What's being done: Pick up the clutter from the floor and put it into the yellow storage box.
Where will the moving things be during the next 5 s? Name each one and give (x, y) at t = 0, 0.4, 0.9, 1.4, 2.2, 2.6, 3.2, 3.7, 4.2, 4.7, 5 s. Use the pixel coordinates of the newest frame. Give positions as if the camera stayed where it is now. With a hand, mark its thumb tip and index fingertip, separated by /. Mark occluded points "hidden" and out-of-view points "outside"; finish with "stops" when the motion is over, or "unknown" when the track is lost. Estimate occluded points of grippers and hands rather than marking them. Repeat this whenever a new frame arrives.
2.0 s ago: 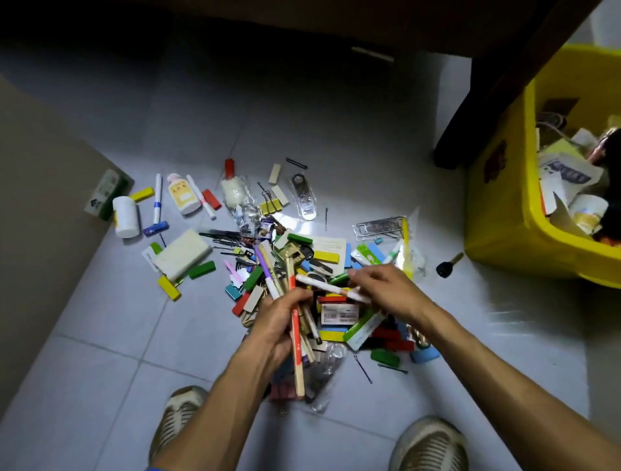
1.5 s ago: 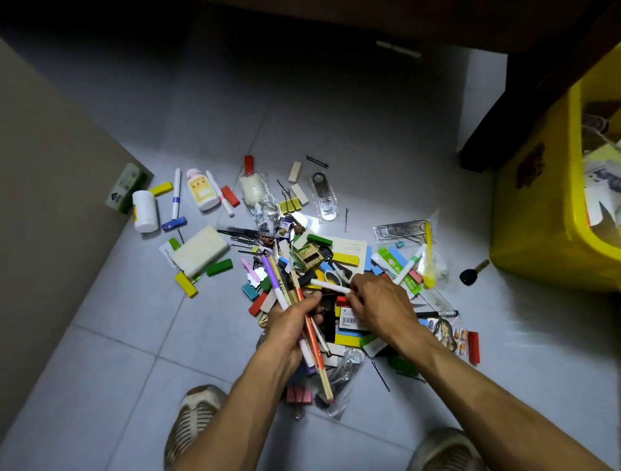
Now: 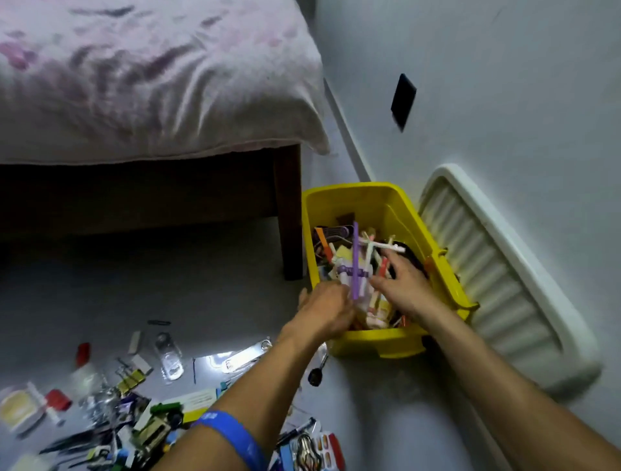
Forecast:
bundle of pens and pencils: (367, 267) (378, 259) stops
left hand: (353, 300)/(347, 301) (355, 307)/(348, 289) (222, 401)/(212, 367) outside outside outside outside outside outside outside outside
right hand: (367, 277)/(379, 247) (362, 300)/(368, 270) (275, 395)/(268, 372) outside outside outside outside outside outside outside outside

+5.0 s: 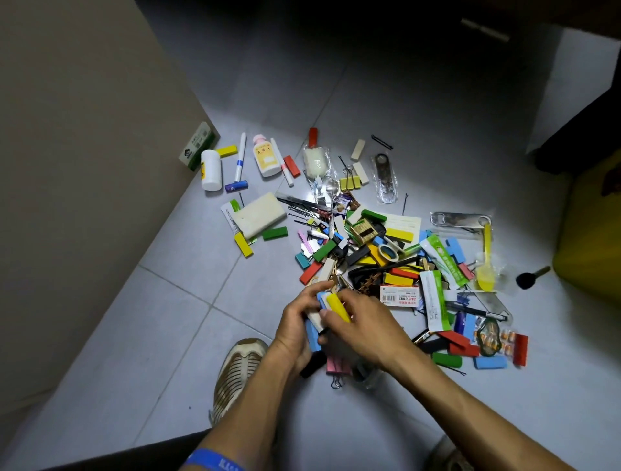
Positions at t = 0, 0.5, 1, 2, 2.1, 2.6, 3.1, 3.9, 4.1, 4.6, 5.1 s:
handful of colored blocks: (318, 320) (282, 320) (289, 317) (295, 307) (301, 309) (290, 278) (302, 275) outside outside outside outside
left hand: (321, 298)/(335, 288) (295, 293)/(292, 295) (294, 322)/(289, 305) (303, 280)/(306, 281) (316, 276)/(315, 283) (309, 276)/(298, 273) (314, 278)/(303, 271) outside outside outside (402, 274)/(402, 260)
right hand: (322, 309)/(329, 310) (333, 315)/(311, 294) (320, 332)/(320, 318) (321, 292)/(322, 296) (310, 295)/(316, 304) (326, 311)/(331, 302) (334, 249)/(330, 244) outside outside outside (459, 290)/(453, 272)

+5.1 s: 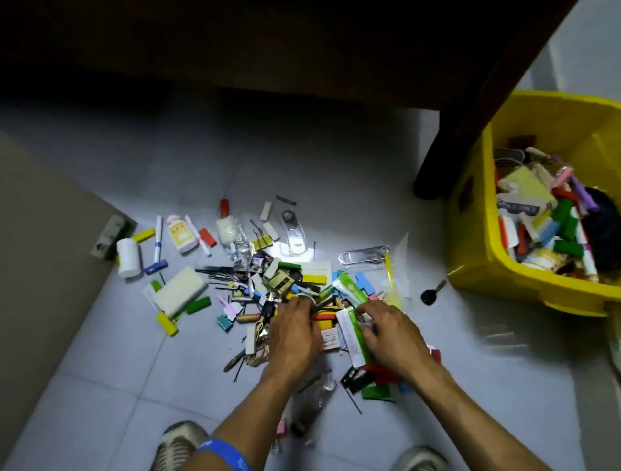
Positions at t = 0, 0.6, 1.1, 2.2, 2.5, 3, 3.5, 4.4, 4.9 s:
handful of clutter with scissors: (318, 309) (316, 311) (336, 310) (566, 216) (560, 215) stops
green and white sachet: (351, 289) (348, 296) (356, 313) (590, 219) (591, 230) (593, 248) stops
handful of packets and hair clips: hidden hidden hidden hidden hidden hidden (353, 370) (340, 365) (331, 364)
left hand: (312, 320)/(313, 305) (309, 325)/(300, 288) (328, 289)/(336, 283) (584, 179)/(584, 153) (527, 239)/(534, 231) (506, 269)/(515, 233) (333, 357)/(301, 316) (319, 356)/(314, 330) (277, 388)/(256, 379)
right hand: (363, 323)/(357, 307) (332, 311)/(343, 294) (337, 317)/(333, 300) (604, 200)/(596, 195) (556, 243)/(570, 206) (530, 259)/(550, 226) (372, 358)/(401, 323) (431, 425)/(450, 411) (366, 378)/(381, 355)

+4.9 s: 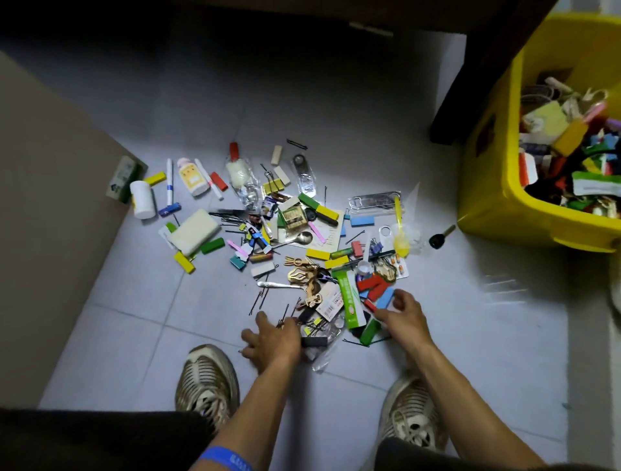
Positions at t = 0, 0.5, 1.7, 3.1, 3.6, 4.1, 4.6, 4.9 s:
handful of packets and hair clips: (340, 296) (338, 290) (415, 219) (551, 159) (560, 166) stops
left hand: (289, 319)/(269, 311) (318, 269)/(293, 264) (431, 211)/(435, 204) (535, 163)/(527, 148) (393, 231)/(386, 192) (310, 294)/(303, 282) (265, 342)/(247, 335) (302, 298)/(301, 284)
right hand: (371, 312)/(386, 293) (351, 255)/(374, 243) (436, 228)/(445, 217) (559, 175)/(581, 147) (427, 219)/(435, 188) (368, 313)/(374, 300) (343, 358)/(342, 364) (331, 331)/(322, 319)

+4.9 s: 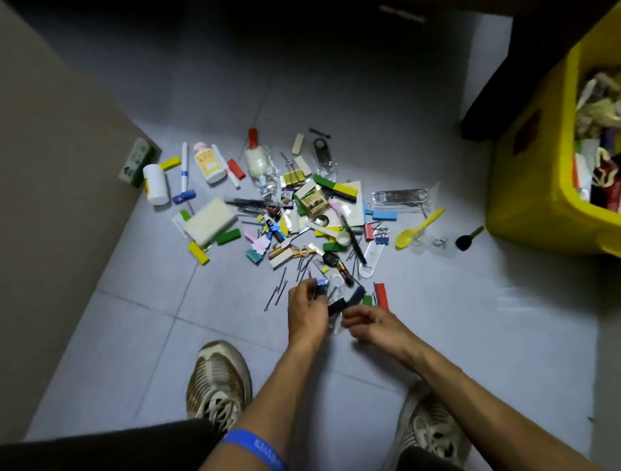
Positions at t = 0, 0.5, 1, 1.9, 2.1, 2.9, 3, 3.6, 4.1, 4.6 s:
paper sheet with small clutter: (328, 207) (328, 207) (328, 211) (340, 210) (343, 216) (528, 131) outside outside stops
yellow plastic spoon: (418, 229) (418, 229) (368, 204) (376, 213) (386, 221) outside outside outside outside outside
handful of small clips and blocks: hidden hidden hidden hidden hidden (359, 265) (359, 265) (359, 265) (359, 265) (343, 281)
left hand: (321, 298)/(320, 282) (347, 243)/(346, 224) (318, 210)/(283, 201) (331, 232)/(329, 228) (336, 242)/(334, 235) (552, 160)/(564, 146) outside (602, 181)/(600, 149) (477, 208)/(456, 163) (323, 286)/(313, 253)
right hand: (351, 333)/(342, 320) (400, 258)/(412, 239) (361, 210)/(387, 185) (359, 226)/(356, 215) (365, 236)/(363, 223) (592, 165)/(601, 137) outside outside (545, 195)/(566, 154) (427, 302)/(419, 269)

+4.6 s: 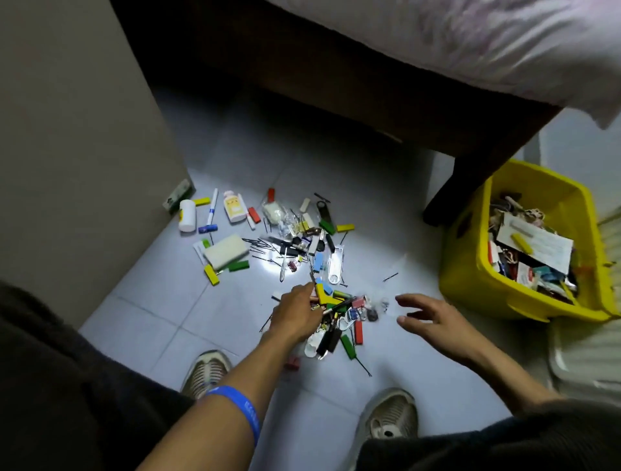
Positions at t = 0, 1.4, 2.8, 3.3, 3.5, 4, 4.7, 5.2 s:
handful of small clips and blocks: (335, 306) (325, 293) (555, 239) (536, 259) (536, 259) hidden hidden hidden
bunch of binder clips and hairpins: hidden (321, 355) (321, 355) (321, 355) (321, 355) (314, 339) (310, 326) (313, 328)
left hand: (320, 307)/(314, 283) (328, 298)/(321, 272) (566, 238)/(550, 214) (479, 258)/(483, 235) (395, 270)/(391, 248) (296, 326)/(290, 312) (287, 322)/(290, 325) (307, 295)/(308, 294)
right hand: (396, 319)/(392, 297) (325, 294)/(330, 283) (577, 226)/(557, 230) (512, 272)/(516, 258) (428, 286)/(425, 274) (337, 343)/(336, 345) (337, 327)/(335, 332) (332, 321)/(334, 309)

